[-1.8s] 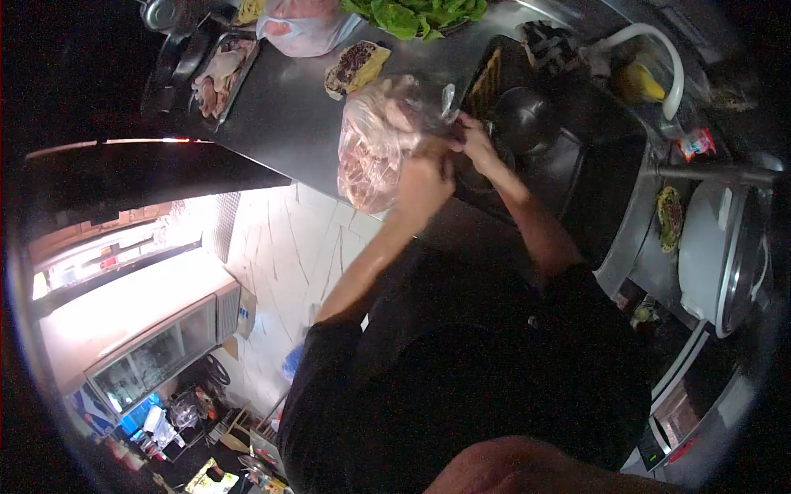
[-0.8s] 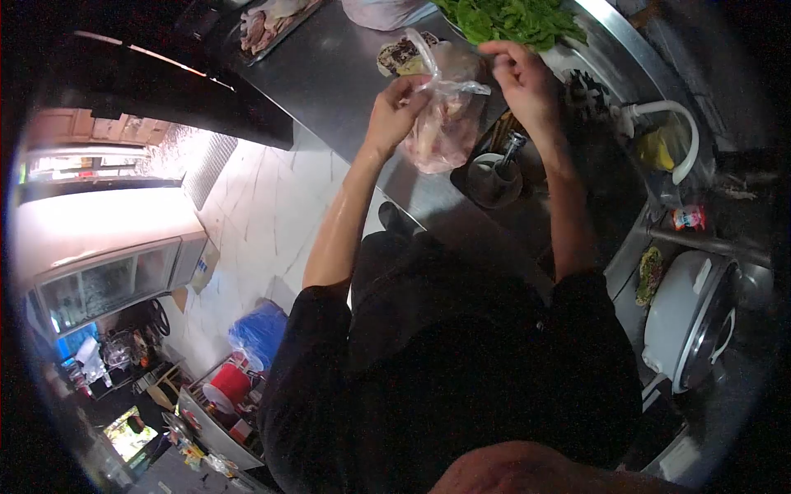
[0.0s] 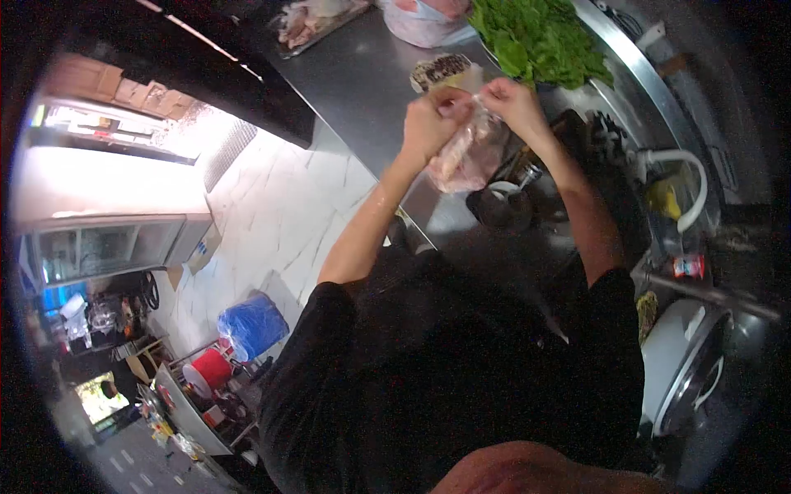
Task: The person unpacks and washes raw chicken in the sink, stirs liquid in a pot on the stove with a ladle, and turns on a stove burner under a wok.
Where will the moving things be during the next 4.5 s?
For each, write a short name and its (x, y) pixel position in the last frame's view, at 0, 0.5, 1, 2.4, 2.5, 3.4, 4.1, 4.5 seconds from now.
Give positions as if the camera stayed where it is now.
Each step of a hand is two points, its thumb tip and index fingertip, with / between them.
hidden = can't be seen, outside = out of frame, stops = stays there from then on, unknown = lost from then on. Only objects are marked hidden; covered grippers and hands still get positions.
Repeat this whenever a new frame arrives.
clear plastic bag of raw chicken: (470, 148) (471, 152) (471, 146) (467, 130) (465, 128) (475, 141) stops
raw chicken leg quarters: (297, 27) (297, 27) (297, 27) (297, 27) (297, 27) (297, 27) (271, 28) (306, 10)
left hand: (465, 107)/(462, 100) (468, 110)/(465, 104) (470, 108)/(465, 99) (455, 124)/(440, 104) (444, 122)/(434, 106) (281, 13)/(279, 16) (255, 17)/(259, 19) outside
right hand: (483, 98)/(484, 94) (486, 102)/(486, 92) (488, 99)/(486, 101) (480, 168)/(485, 153) (485, 168)/(498, 151) (316, 4)/outside outside outside

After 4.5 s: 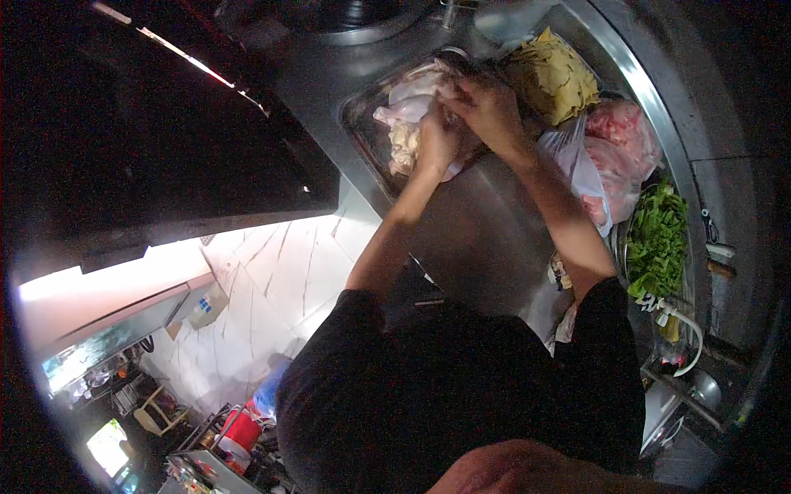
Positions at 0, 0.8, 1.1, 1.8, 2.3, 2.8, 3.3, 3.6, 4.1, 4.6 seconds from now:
raw chicken leg quarters: (455, 146) (433, 158) (430, 159) (427, 158) (425, 159) (422, 157) (425, 158) (425, 158) (446, 128) (440, 142)
left hand: (450, 116)/(446, 94) (438, 151)/(436, 148) (438, 152)/(436, 150) (430, 148)/(431, 152) (428, 151)/(428, 154) (411, 145)/(415, 149) (410, 147)/(417, 151) (407, 146)/(413, 150) (459, 123)/(448, 111) (444, 151)/(446, 146)
right hand: (443, 97)/(450, 80) (384, 129)/(376, 118) (396, 123)/(395, 116) (397, 104)/(401, 95) (389, 118)/(394, 108) (385, 95)/(387, 99) (385, 121)/(374, 101) (446, 81)/(446, 59) (456, 109)/(453, 77) (399, 113)/(374, 95)

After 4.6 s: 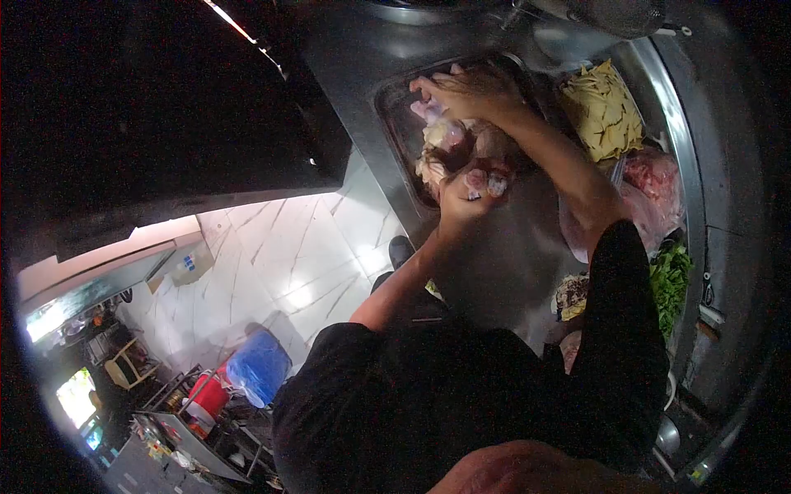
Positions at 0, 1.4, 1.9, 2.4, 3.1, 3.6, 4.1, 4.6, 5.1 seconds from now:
raw chicken leg quarters: (489, 161) (505, 171) (503, 177) (504, 184) (502, 182) (524, 177) (526, 179) (523, 197) (500, 165)
raw chicken leg quarter: (460, 89) (499, 95) (543, 120) (535, 128) (531, 131) (530, 123) stops
left hand: (498, 177)/(500, 171) (506, 206)/(511, 201) (505, 218)/(510, 203) (506, 232)/(512, 214) (500, 225)/(504, 205) (520, 216)/(533, 195) (522, 224)/(534, 204) (513, 222)/(528, 212) (507, 142)/(495, 138)
right hand: (444, 113)/(420, 87) (458, 64)/(455, 33) (516, 70)/(517, 36) (532, 80)/(531, 55) (533, 110)/(537, 75) (552, 136)/(559, 114) (571, 157)/(573, 137) (532, 133)/(522, 117) (560, 139)/(556, 119)

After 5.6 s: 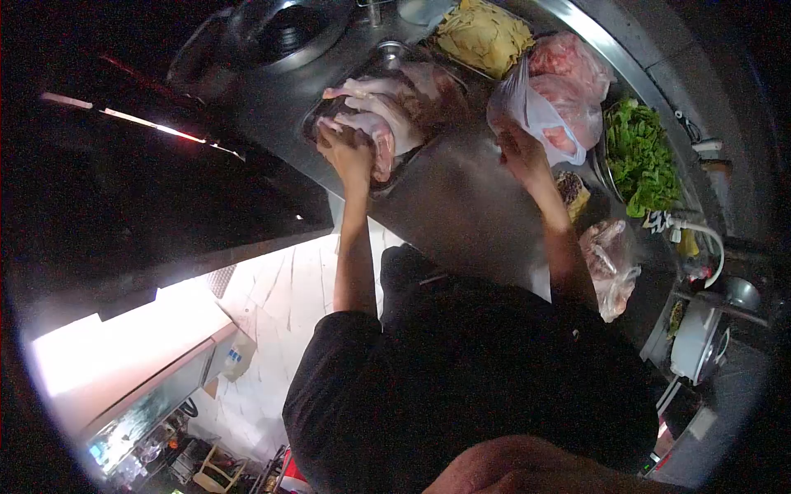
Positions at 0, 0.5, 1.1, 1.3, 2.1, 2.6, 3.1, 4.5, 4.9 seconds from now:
clear plastic bag of raw chicken: (609, 266) (609, 266) (559, 255) stops
raw chicken leg quarters: (374, 142) (411, 165) (452, 190) stops
left hand: (359, 128)/(327, 119) (461, 161)/(445, 144) (615, 287)/(616, 279) (618, 287)/(614, 278) (626, 286)/(624, 280) (631, 288)/(630, 280) (614, 276)/(615, 272) (629, 279)/(630, 276) (629, 283)/(629, 279)
right hand: (499, 137)/(496, 120) (598, 218)/(598, 199) (655, 293)/(659, 284) (650, 294)/(653, 288) (641, 293)/(645, 285) (636, 281)/(635, 273) (634, 297)/(637, 290) (643, 286)/(654, 272) (638, 285)/(652, 275)

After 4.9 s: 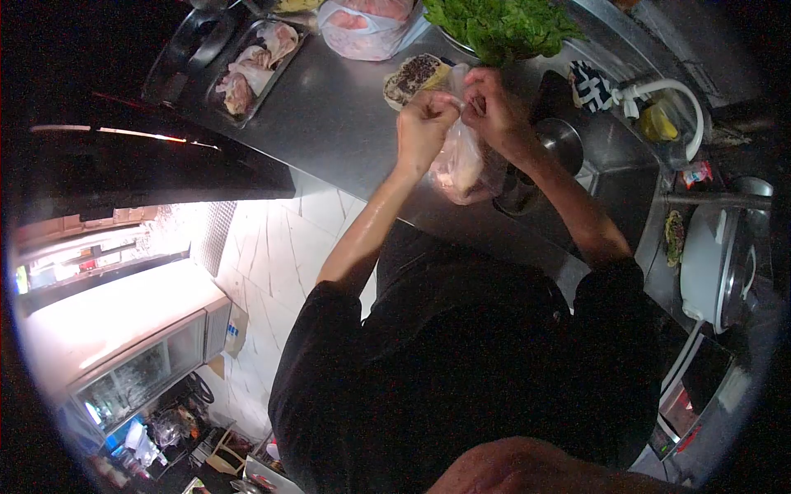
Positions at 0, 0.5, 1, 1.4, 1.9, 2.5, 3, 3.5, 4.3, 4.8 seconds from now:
left hand: (451, 108)/(449, 104) (453, 108)/(441, 99) (453, 113)/(450, 107) (451, 111)/(447, 105) (440, 101)/(440, 97) (456, 104)/(449, 99) (459, 107)/(448, 98) (449, 108)/(446, 99) (437, 105)/(434, 100) (440, 106)/(437, 98)
right hand: (465, 106)/(470, 79) (460, 104)/(459, 83) (466, 108)/(472, 81) (464, 106)/(467, 88) (472, 97)/(472, 82) (467, 105)/(468, 98) (465, 106)/(468, 95) (465, 99)/(466, 93) (472, 110)/(470, 83) (467, 108)/(465, 84)

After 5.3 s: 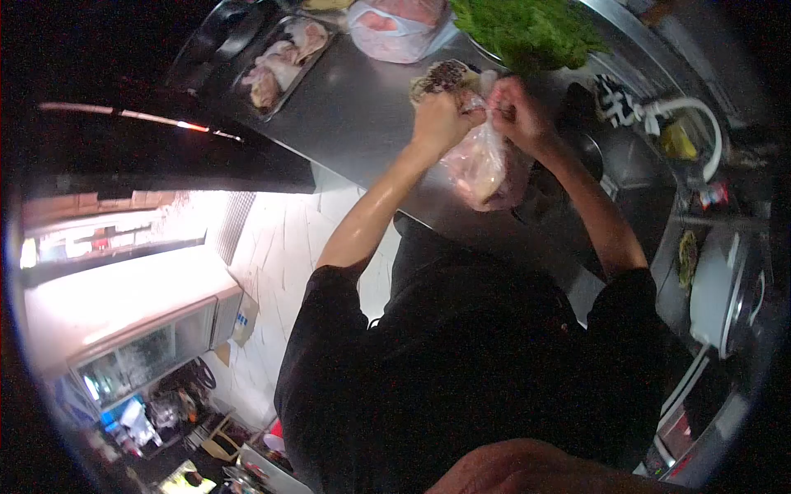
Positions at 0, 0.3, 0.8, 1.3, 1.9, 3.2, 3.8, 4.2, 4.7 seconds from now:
clear plastic bag of raw chicken: (484, 161) (478, 158) (488, 160) (500, 156) (495, 162) (487, 164) (492, 177) (524, 194) (571, 179)
large pale raw chicken leg quarter: hidden hidden hidden hidden hidden hidden (475, 118) (480, 121) (637, 141)
left hand: (479, 114)/(470, 103) (443, 79)/(451, 79) (485, 64)/(486, 54) (464, 159)/(462, 146) (455, 177)/(441, 181) (506, 140)/(503, 112) (474, 113)/(478, 108) (490, 101)/(494, 97) (649, 98)/(651, 109)
right hand: (495, 108)/(493, 91) (497, 114)/(499, 94) (500, 115)/(495, 97) (533, 71)/(526, 55) (530, 146)/(522, 122) (505, 147)/(506, 132) (493, 154)/(491, 126) (540, 154)/(543, 122) (666, 158)/(665, 150)

